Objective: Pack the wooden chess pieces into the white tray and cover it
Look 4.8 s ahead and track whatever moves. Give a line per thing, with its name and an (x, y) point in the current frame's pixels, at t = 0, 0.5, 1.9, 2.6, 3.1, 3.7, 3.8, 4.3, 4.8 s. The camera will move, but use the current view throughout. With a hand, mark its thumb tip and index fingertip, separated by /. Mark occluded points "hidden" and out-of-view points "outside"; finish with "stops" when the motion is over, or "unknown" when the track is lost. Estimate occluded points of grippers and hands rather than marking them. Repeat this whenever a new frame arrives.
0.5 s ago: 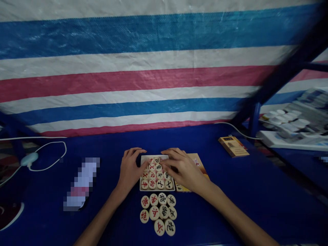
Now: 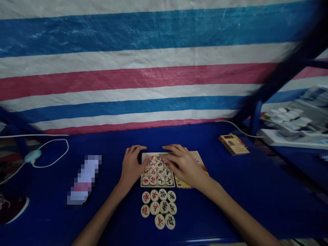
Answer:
wooden red cannon piece: (145, 210) (145, 210) (145, 215) (134, 204) (152, 159) (151, 164) (151, 164) (146, 157) (145, 158)
round wooden piece, black character: (172, 208) (172, 208) (175, 213) (178, 216) (161, 162) (159, 163) (159, 163) (164, 157) (165, 157)
left hand: (147, 156)/(148, 149) (149, 161)/(151, 150) (141, 219)/(142, 211) (130, 209)/(131, 199) (149, 165)/(150, 158) (150, 170)/(150, 162) (151, 169)/(151, 162) (145, 159)/(145, 154) (145, 156)/(147, 154)
right hand: (167, 161)/(160, 158) (166, 164)/(161, 163) (183, 229)/(175, 215) (183, 224)/(178, 212) (164, 170)/(159, 160) (163, 170)/(158, 159) (163, 169)/(159, 159) (166, 159)/(165, 155) (166, 160)/(165, 155)

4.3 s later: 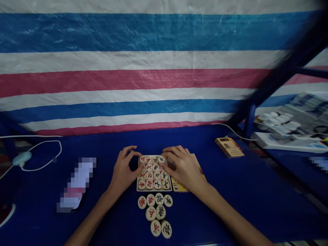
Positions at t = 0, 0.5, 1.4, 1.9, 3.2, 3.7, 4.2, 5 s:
wooden red soldier piece: (156, 228) (156, 228) (156, 228) (156, 228) (156, 228) (154, 216) (151, 197) (151, 197)
wooden black cannon piece: (167, 230) (167, 230) (167, 230) (167, 230) (167, 230) (165, 219) (162, 194) (161, 196)
left hand: (142, 162)/(142, 157) (142, 158)/(144, 156) (141, 158)/(143, 155) (141, 159)/(143, 157) (151, 235)/(151, 225) (148, 222)/(152, 212) (148, 203)/(150, 194) (148, 202)/(149, 192)
right hand: (163, 162)/(162, 158) (163, 162)/(162, 158) (164, 162)/(157, 152) (164, 158)/(159, 150) (174, 241)/(170, 227) (173, 228)/(167, 215) (166, 202)/(164, 190) (164, 201)/(164, 189)

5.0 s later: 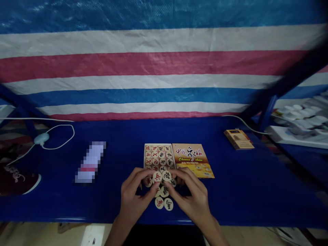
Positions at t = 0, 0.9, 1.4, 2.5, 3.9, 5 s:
wooden red soldier piece: (157, 177) (156, 169) stops
wooden black cannon piece: (167, 177) (165, 169) stops
wooden red elephant piece: (148, 182) hidden hidden (149, 181) (149, 166) (149, 169)
wooden black chariot piece: (173, 182) (173, 182) (173, 182) (173, 182) (177, 167) (172, 170)
left hand: (155, 182)/(156, 173) (150, 168)/(151, 162) (151, 169)/(154, 165) (143, 188)/(145, 182) (147, 168)/(147, 162) (128, 175)/(127, 178)
right hand: (170, 182)/(170, 172) (171, 171)/(170, 165) (169, 171)/(167, 163) (186, 190)/(183, 181) (181, 173)/(180, 165) (192, 190)/(187, 183)

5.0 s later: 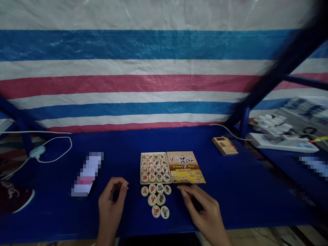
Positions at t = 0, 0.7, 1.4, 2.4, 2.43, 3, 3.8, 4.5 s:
wooden red advisor piece: (145, 191) (145, 191) (145, 190) (148, 169) (150, 167) (152, 169) stops
wooden black advisor piece: (168, 189) (168, 189) (167, 189) (164, 168) (162, 167) (159, 169) stops
wooden red horse piece: (156, 211) (156, 211) (156, 211) (156, 211) (156, 211) (156, 211) (157, 218) (145, 162)
wooden black horse piece: (165, 212) (165, 212) (165, 212) (165, 212) (165, 212) (165, 212) (166, 213) (165, 162)
left hand: (125, 184)/(124, 188) (123, 199)/(127, 193) (138, 199)/(145, 189) (146, 173)/(148, 160) (148, 172)/(150, 161) (142, 168)/(147, 160) (152, 219)/(154, 212) (142, 165)/(145, 158)
right hand: (185, 195)/(180, 189) (184, 193)/(179, 188) (175, 202)/(166, 188) (167, 173)/(165, 165) (166, 172)/(164, 164) (171, 172)/(166, 164) (170, 219)/(168, 210) (167, 164)/(168, 160)

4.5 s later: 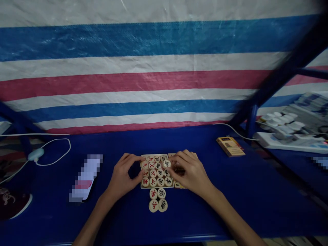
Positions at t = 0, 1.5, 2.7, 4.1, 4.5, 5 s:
wooden red horse piece: (145, 165) (146, 174) stops
wooden black horse piece: (167, 165) (167, 173) stops
wooden red soldier piece: (153, 206) (153, 206) (152, 173) (152, 166) stops
wooden black elephant piece: (162, 205) (162, 206) (162, 172) (159, 165) stops
left hand: (142, 169)/(145, 162) (149, 211)/(150, 202) (150, 177)/(151, 169) (146, 164)/(151, 162) (137, 182)/(142, 181) (147, 215)/(151, 202)
right hand: (169, 167)/(170, 163) (166, 212)/(167, 206) (164, 177)/(163, 169) (164, 163)/(159, 165) (179, 184)/(169, 177) (171, 220)/(161, 203)

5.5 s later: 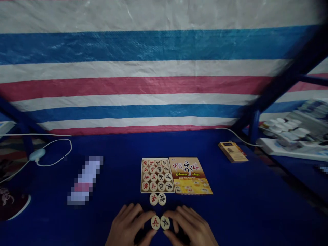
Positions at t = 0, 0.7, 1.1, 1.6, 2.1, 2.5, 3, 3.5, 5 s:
wooden red soldier piece: (155, 222) (157, 212) (153, 190) (153, 190) (144, 165) (146, 170) stops
wooden black soldier piece: (165, 223) (167, 207) (163, 190) (162, 190) (167, 165) (166, 169) stops
wooden red general piece: (154, 199) (154, 199) (154, 199) (154, 199) (154, 199) (154, 199) (154, 198) (154, 194) (155, 192)
wooden black general piece: (162, 199) (162, 199) (162, 199) (162, 199) (162, 199) (162, 199) (162, 197) (164, 195) (164, 191)
left hand: (149, 225)/(155, 214) (153, 217)/(156, 205) (151, 194)/(153, 183) (152, 197)/(154, 185) (142, 169)/(142, 162) (141, 171)/(144, 167) (148, 205)/(147, 196) (151, 201)/(153, 190) (151, 197)/(154, 190)
right hand: (169, 227)/(163, 216) (169, 216)/(166, 202) (165, 195)/(163, 184) (164, 196)/(163, 185) (170, 168)/(168, 160) (172, 174)/(164, 168) (170, 208)/(168, 199) (170, 202)/(166, 191) (168, 198)/(166, 189)

